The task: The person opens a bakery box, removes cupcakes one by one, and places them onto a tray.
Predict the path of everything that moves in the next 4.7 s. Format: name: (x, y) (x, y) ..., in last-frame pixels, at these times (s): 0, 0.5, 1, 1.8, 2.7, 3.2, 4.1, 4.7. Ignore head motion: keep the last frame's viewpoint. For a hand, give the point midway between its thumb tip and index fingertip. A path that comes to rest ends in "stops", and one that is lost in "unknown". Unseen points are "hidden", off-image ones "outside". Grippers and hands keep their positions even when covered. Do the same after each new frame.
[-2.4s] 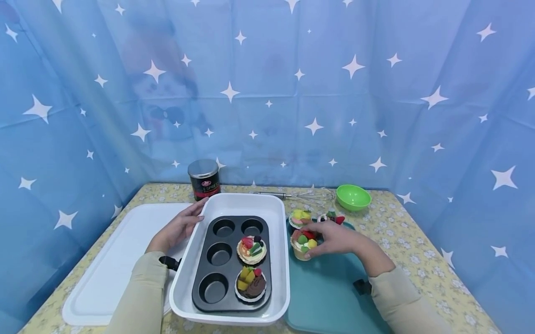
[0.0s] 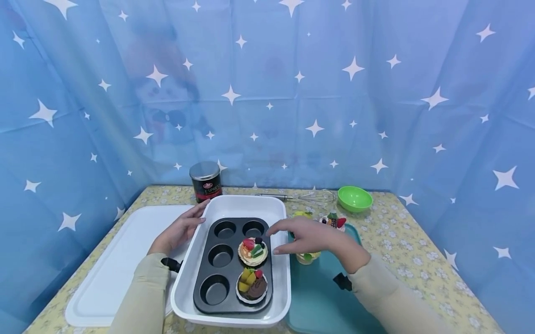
right hand: (276, 244) (252, 246) (249, 252) (252, 253) (254, 253) (255, 253) (255, 253) (256, 247)

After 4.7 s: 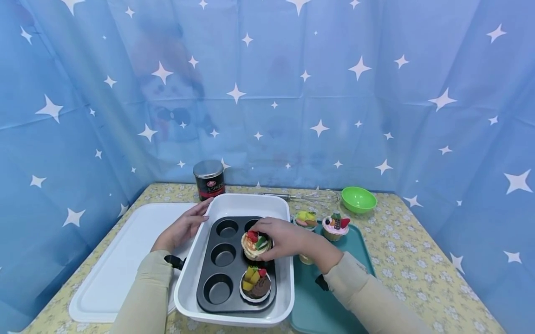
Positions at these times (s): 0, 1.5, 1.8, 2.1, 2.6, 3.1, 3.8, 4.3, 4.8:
cream cupcake with orange drizzle and berries: (256, 244) (278, 228) (294, 225) (310, 226) (334, 228) (342, 233) (341, 244) (340, 248) (338, 251)
right hand: (259, 247) (282, 230) (295, 226) (312, 227) (337, 230) (345, 234) (346, 242) (345, 247) (343, 248)

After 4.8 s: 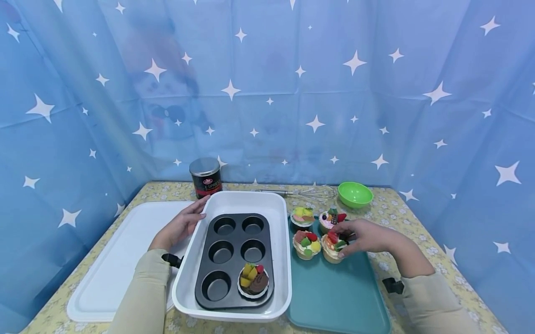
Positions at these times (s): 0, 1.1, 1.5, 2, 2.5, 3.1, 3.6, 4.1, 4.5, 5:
right hand: (340, 244) (327, 239) (290, 258) (259, 277) (254, 279) (255, 283) stops

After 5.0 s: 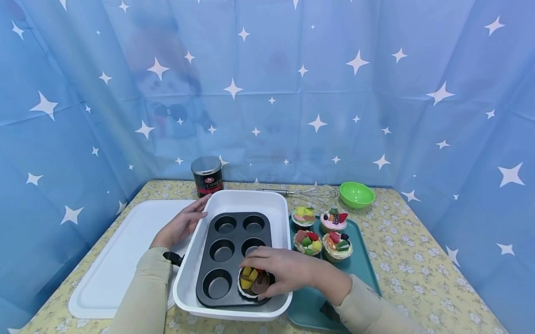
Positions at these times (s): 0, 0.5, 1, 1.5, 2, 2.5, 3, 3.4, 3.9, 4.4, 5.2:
chocolate cupcake with yellow fruit: (254, 280) (253, 278) (256, 276) (258, 275) (265, 265) (279, 260) (289, 257) (302, 257) (311, 267) (310, 274) (310, 275)
right hand: (255, 283) (254, 280) (257, 277) (259, 276) (266, 267) (280, 262) (290, 258) (303, 257) (314, 266) (311, 272) (311, 275)

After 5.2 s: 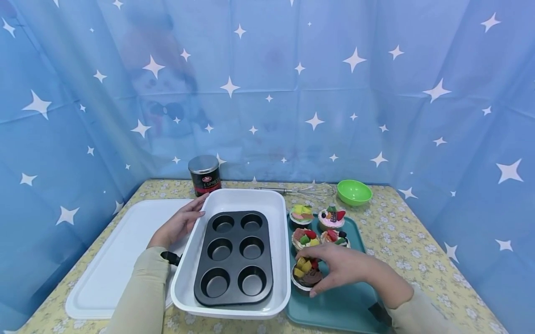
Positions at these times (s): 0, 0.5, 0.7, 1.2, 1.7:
right hand: (309, 273) (309, 274) (310, 275) (313, 276) (321, 262)

